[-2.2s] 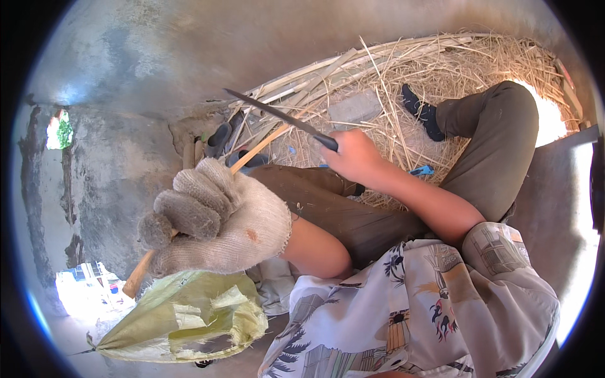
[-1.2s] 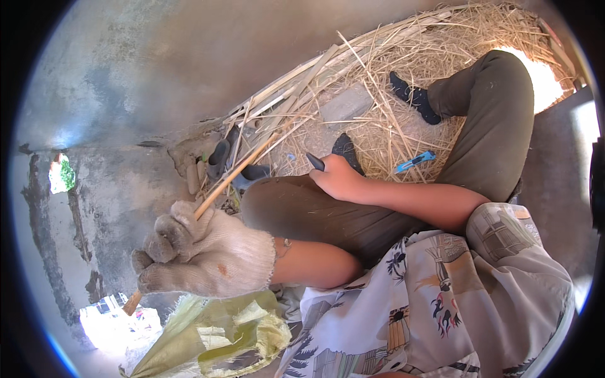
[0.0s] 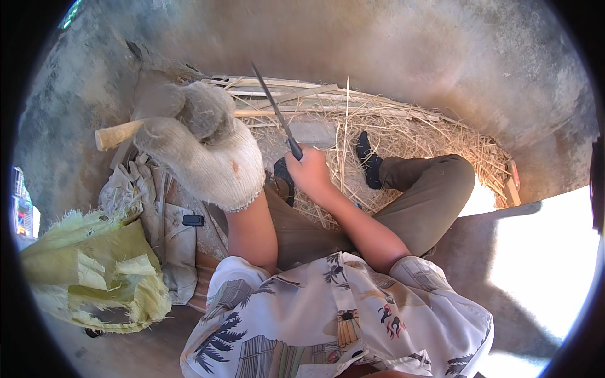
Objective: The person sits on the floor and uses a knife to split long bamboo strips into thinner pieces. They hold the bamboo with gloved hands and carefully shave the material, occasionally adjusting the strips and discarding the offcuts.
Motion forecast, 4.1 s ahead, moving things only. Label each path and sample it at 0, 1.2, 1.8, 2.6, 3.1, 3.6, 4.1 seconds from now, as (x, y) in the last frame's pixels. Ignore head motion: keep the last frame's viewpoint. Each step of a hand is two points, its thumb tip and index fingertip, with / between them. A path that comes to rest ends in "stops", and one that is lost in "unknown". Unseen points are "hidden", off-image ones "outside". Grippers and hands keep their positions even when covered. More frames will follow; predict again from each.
black-handled knife: (281, 117) (273, 135) (319, 133) (337, 143) (276, 104) (223, 129) (277, 113)
thin shaved bamboo stick: (240, 113) (260, 109) (236, 160) (237, 155) (226, 137) (213, 143) (217, 110)
left hand: (130, 136)/(163, 105) (111, 159)/(185, 153) (78, 307)/(103, 301) (71, 251)/(95, 259) (77, 203)/(99, 188) (80, 204)/(93, 195) (126, 119)/(142, 97)
right hand: (290, 153)/(292, 163) (281, 158)/(283, 167) (313, 158)/(314, 166) (326, 152)/(325, 162) (276, 138)/(277, 156) (255, 168)/(260, 180) (276, 141)/(271, 170)

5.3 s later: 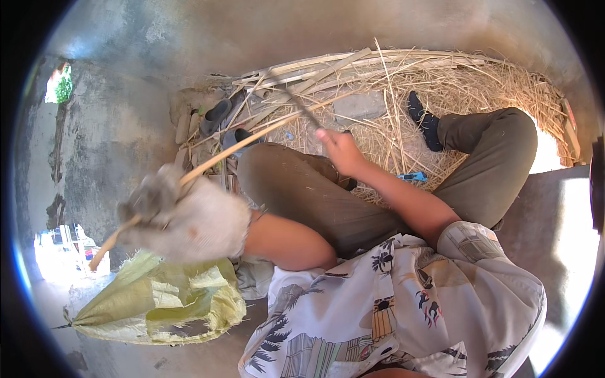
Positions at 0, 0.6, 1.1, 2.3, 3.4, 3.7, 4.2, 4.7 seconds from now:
black-handled knife: (301, 105) (333, 115) (377, 132) (369, 134) (367, 137) (371, 138) (384, 146) (385, 157)
thin shaved bamboo stick: (219, 157) (199, 189) (229, 216) (203, 218) (238, 240) stops
left hand: (122, 244)/(131, 220) (181, 289)/(176, 280) (325, 239)/(313, 232) (192, 274)/(188, 267) (207, 283)/(193, 272) (220, 253)/(203, 244) (212, 75)/(205, 75) (402, 136)/(388, 133)
right hand: (321, 135)/(325, 145) (353, 119)/(357, 139) (383, 137)/(385, 155) (385, 139)/(388, 157) (386, 138)/(391, 158) (384, 144)/(392, 161) (392, 175)/(400, 176) (416, 77)/(418, 73)

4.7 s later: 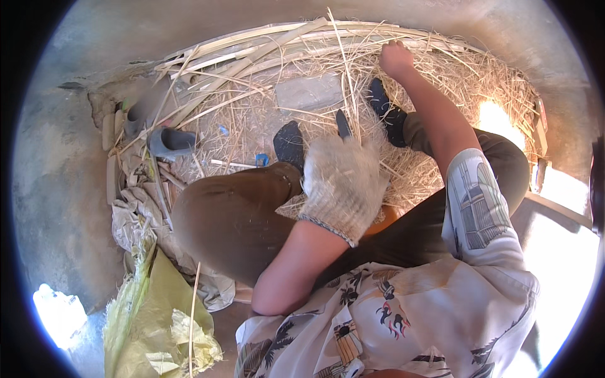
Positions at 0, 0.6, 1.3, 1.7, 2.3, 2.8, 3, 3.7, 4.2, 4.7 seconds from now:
long wide bamboo strip: (288, 54) (288, 54) (316, 14) (363, 14) (401, 48) (455, 22) outside (221, 97) (192, 115) (199, 106)
thin bamboo sliver: hidden hidden (417, 6) hidden hidden hidden (512, 49) (508, 43) (499, 74) (496, 87)
left hand: (380, 174)/(361, 165) (380, 172)/(365, 160) (380, 163)/(361, 152) (350, 149)/(328, 133) (282, 146)/(257, 127) (177, 144)/(166, 140) (169, 131)/(156, 125) (86, 223)/(88, 206) (87, 247)/(88, 210) (90, 227)/(94, 199)
right hand: (384, 58)/(386, 53) (368, 47)/(360, 40) outside (535, 42)/(534, 35) (542, 79)/(542, 75) (555, 89)/(556, 87) (536, 76)/(540, 79) (471, 60)/(482, 51) (503, 45)/(498, 52) (502, 37)/(497, 37)

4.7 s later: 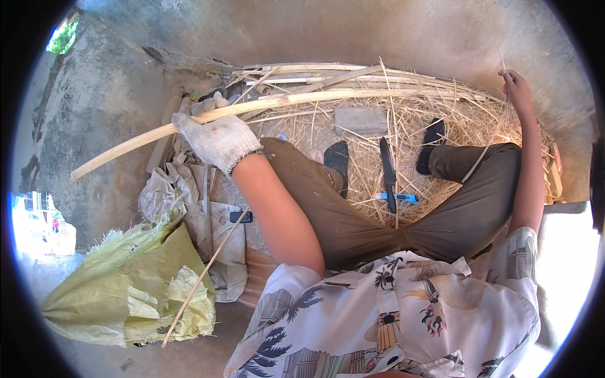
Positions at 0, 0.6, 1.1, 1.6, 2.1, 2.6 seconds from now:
long wide bamboo strip: (279, 100) (266, 106) (276, 114) (295, 104) (314, 103) (364, 74)
thin bamboo sliver: (502, 113) (503, 110) (501, 99) (506, 85) hidden hidden
left hand: (175, 118)/(188, 107) (169, 119)/(188, 106) (166, 124)/(186, 105) (167, 142)/(184, 119) (194, 115)/(208, 107) (199, 95)/(215, 91)
right hand: (501, 70)/(499, 73) (497, 74)/(497, 81) (496, 81)/(498, 92) (501, 81)/(501, 86) (477, 98)/(481, 112) (477, 90)/(488, 98)

